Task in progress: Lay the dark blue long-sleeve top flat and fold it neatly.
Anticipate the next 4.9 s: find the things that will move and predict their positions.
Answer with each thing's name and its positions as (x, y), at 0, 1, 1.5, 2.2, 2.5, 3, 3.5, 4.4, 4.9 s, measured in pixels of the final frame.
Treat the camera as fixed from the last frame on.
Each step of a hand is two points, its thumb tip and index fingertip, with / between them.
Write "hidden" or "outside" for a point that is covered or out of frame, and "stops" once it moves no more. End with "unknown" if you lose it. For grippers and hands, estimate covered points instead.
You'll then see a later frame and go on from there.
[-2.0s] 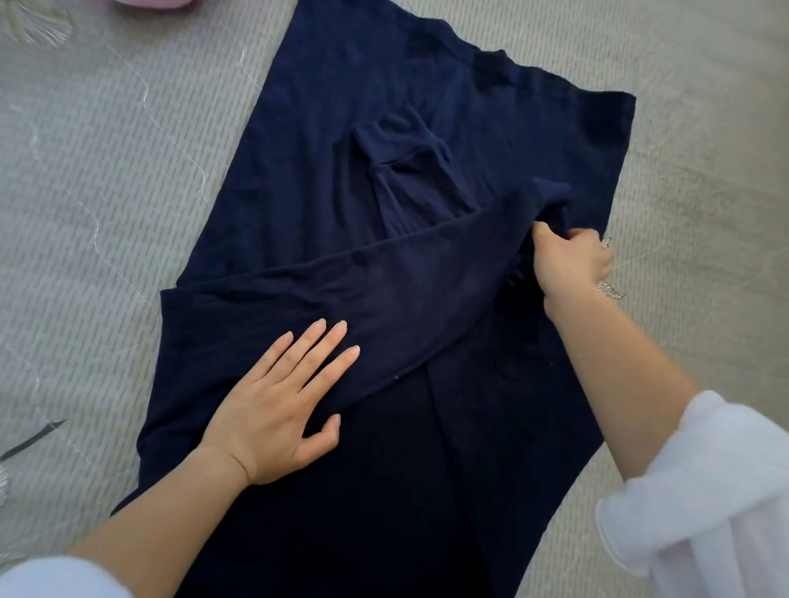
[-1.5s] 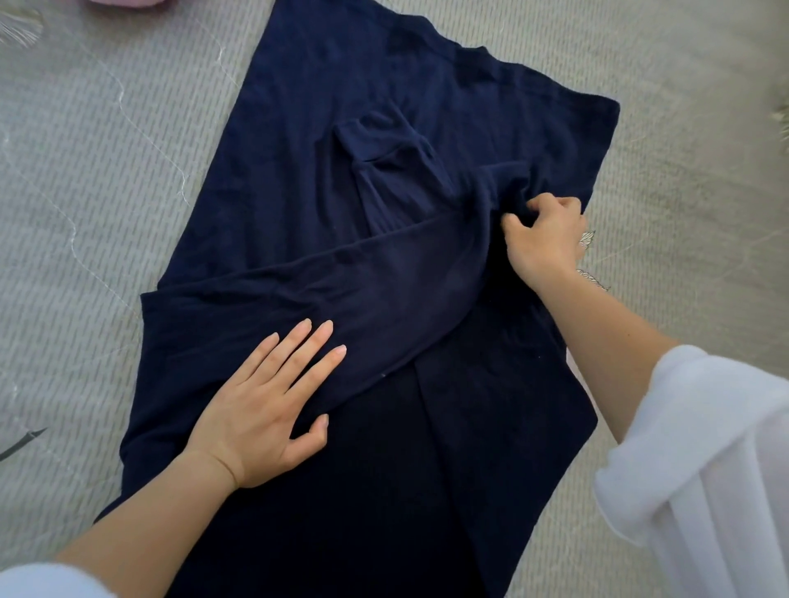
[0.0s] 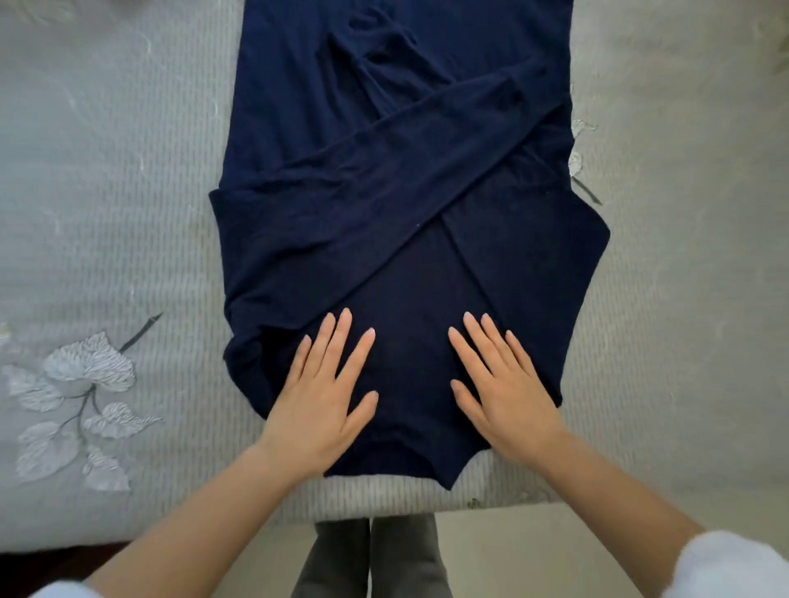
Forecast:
dark blue long-sleeve top: (401, 222) (399, 245) (388, 289) (377, 221) (381, 221) (366, 226) (350, 225) (272, 230) (281, 305)
left hand: (376, 391)/(371, 329) (334, 373)/(309, 408) (274, 412)/(276, 387) (302, 267)/(283, 226) (291, 290)/(262, 248) (551, 356)/(508, 298) (542, 367)/(520, 310) (236, 380)/(255, 373) (178, 387)/(184, 384)
right hand: (454, 380)/(454, 332) (544, 408)/(511, 375) (566, 386)/(565, 396) (450, 257)/(453, 212) (477, 280)/(475, 236) (570, 198)/(566, 203) (511, 202)/(522, 216) (337, 187)/(356, 158) (379, 335)/(401, 346)

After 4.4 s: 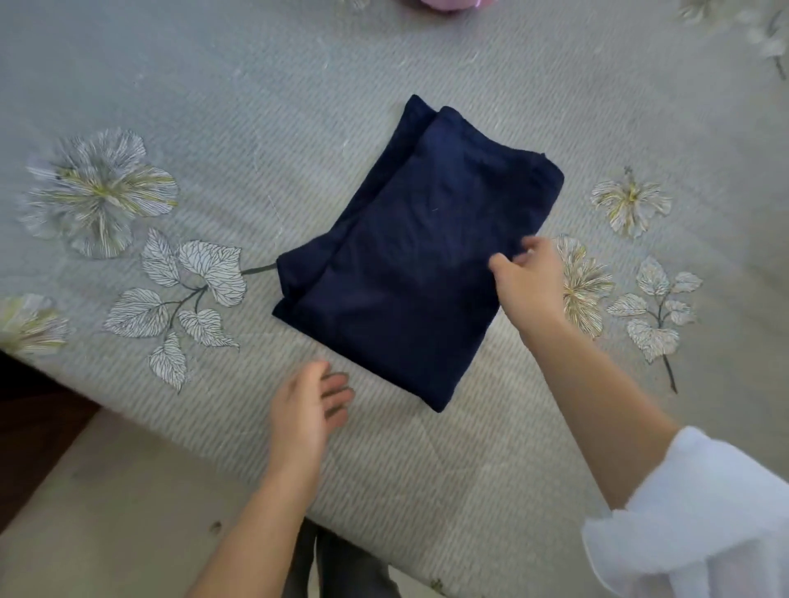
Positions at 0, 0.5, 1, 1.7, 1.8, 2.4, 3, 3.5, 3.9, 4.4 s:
dark blue long-sleeve top: (413, 253) (398, 321) (384, 334) (372, 327) (376, 335) outside hidden hidden hidden outside
left hand: (325, 357)/(338, 359) (287, 337)/(287, 335) (265, 275)/(250, 270) (266, 334)/(247, 330) (274, 357)/(257, 343) (510, 524)/(513, 460) unknown
right hand: (491, 256)/(514, 241) (457, 393)/(470, 414) (472, 251)/(464, 249) (486, 309)/(511, 296) (488, 332)/(499, 322) outside unknown

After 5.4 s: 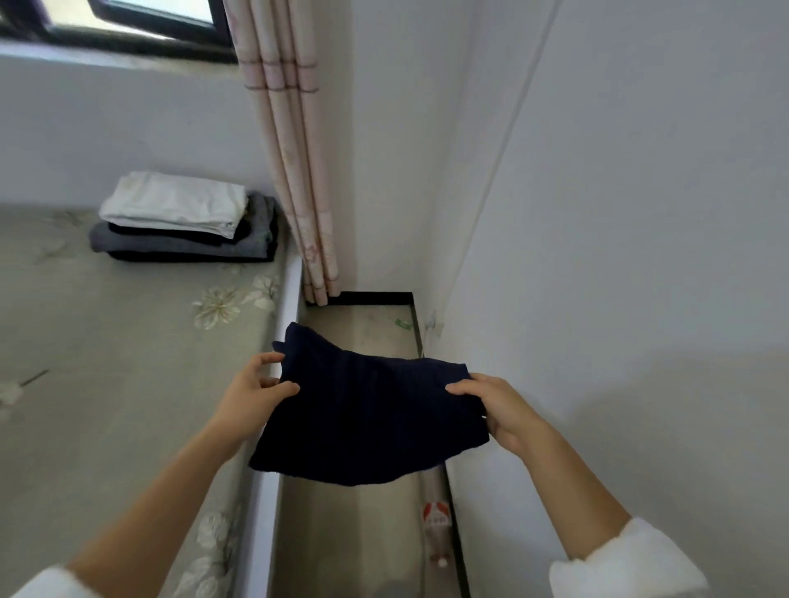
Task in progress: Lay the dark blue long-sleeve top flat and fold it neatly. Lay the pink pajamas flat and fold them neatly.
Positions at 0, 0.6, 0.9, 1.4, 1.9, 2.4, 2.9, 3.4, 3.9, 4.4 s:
dark blue long-sleeve top: (367, 411) (307, 232) (243, 190) (165, 138) (176, 185) (184, 185) (184, 185) hidden hidden hidden
left hand: (298, 385)/(289, 360) (249, 228)/(245, 217) (186, 177)/(184, 170) (101, 116)/(102, 109) (146, 193)/(133, 188) (173, 205)/(154, 206) (145, 331)/(117, 343) outside unknown
right hand: (448, 389)/(440, 382) (358, 210)/(353, 207) (292, 172)/(285, 167) (224, 151)/(224, 148) (222, 202)/(237, 204) (218, 186)/(223, 185) (177, 284)/(167, 279) outside unknown

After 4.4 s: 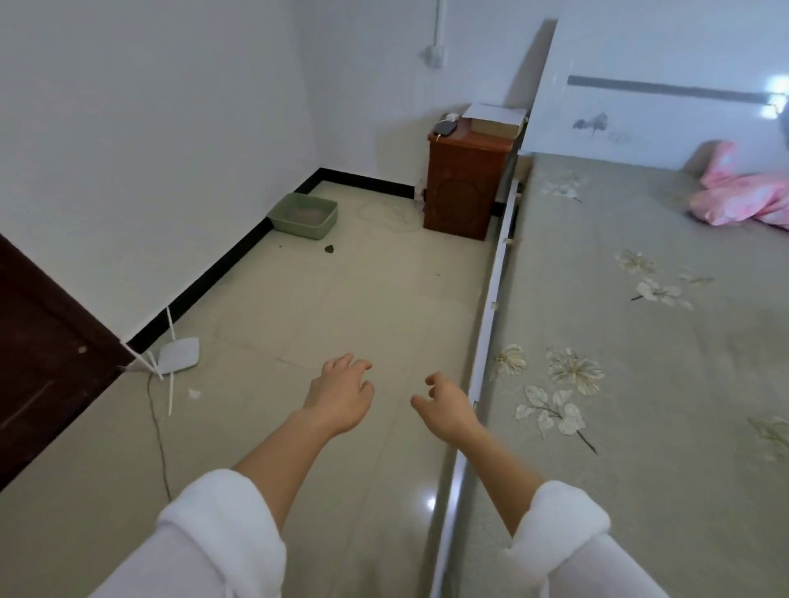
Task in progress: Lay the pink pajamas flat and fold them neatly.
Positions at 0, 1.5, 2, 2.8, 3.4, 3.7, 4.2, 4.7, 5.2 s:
pink patterned hooded pajamas: (746, 195) (746, 195) (746, 195) (746, 195) (711, 198) (671, 202) (616, 219) (615, 217) (613, 229)
left hand: (366, 377)/(366, 356) (540, 140)/(546, 141) (585, 139)/(590, 143) (630, 201)/(640, 192) (628, 201)/(640, 196) (610, 190)/(609, 197) (589, 191)/(587, 194) (586, 189)/(590, 187) (599, 213)/(614, 208)
right hand: (413, 395)/(428, 379) (559, 156)/(573, 162) (605, 150)/(618, 159) (695, 210)/(727, 192) (643, 207)/(669, 199) (600, 202)/(618, 204) (588, 191)/(583, 199) (598, 228)/(592, 229) (609, 211)/(622, 221)

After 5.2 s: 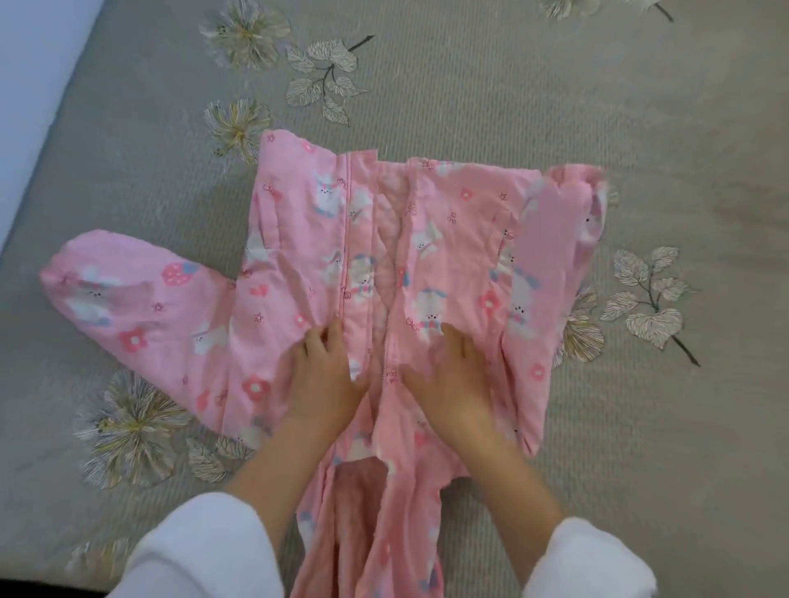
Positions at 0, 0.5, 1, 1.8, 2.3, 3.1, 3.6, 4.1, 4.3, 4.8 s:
pink patterned hooded pajamas: (382, 321) (388, 331) (387, 321) (381, 328) (393, 329) (384, 368) (387, 353) (394, 336) stops
left hand: (369, 369)/(332, 319) (384, 372)/(374, 343) (412, 385)/(391, 318) (153, 310)/(127, 290) (354, 373)/(353, 321) (329, 541)/(347, 515) (388, 433)/(404, 370) (395, 376)/(394, 323) (396, 371)/(395, 322) (399, 375)/(404, 316)
right hand: (407, 364)/(436, 328) (439, 375)/(423, 370) (437, 310)/(453, 261) (356, 377)/(390, 318) (412, 400)/(432, 342) (432, 531)/(421, 499) (456, 431)/(474, 400) (416, 401)/(432, 355) (415, 395)/(429, 351) (423, 482)/(399, 416)

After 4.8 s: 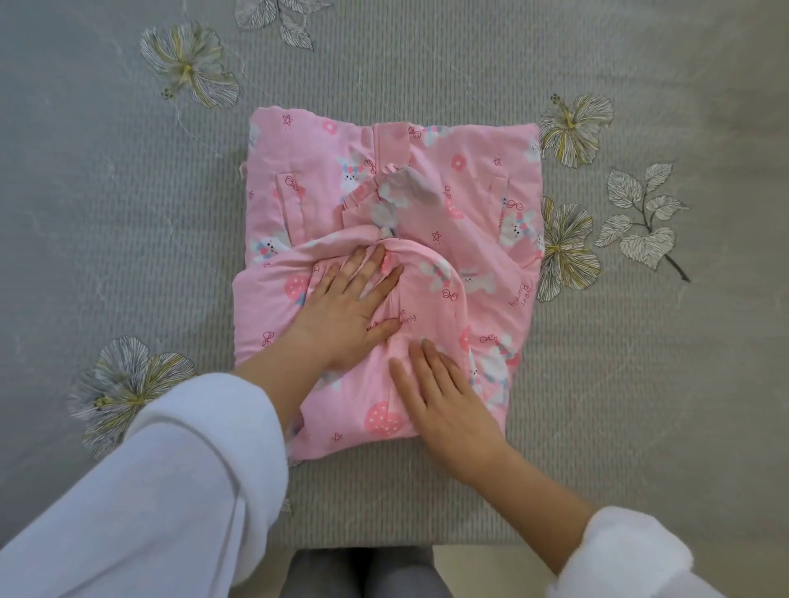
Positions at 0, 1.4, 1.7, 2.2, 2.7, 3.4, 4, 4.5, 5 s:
pink patterned hooded pajamas: (388, 284) (416, 348) (420, 345) (423, 349) (442, 402) outside outside outside outside
left hand: (402, 320)/(399, 261) (373, 330)/(365, 284) (376, 318)/(368, 268) (323, 337)/(335, 284) (330, 391)/(301, 394) outside outside outside outside
right hand: (434, 420)/(404, 361) (465, 345)/(463, 300) (479, 318)/(481, 279) (513, 350)/(526, 294) (570, 410)/(600, 422) outside outside outside outside

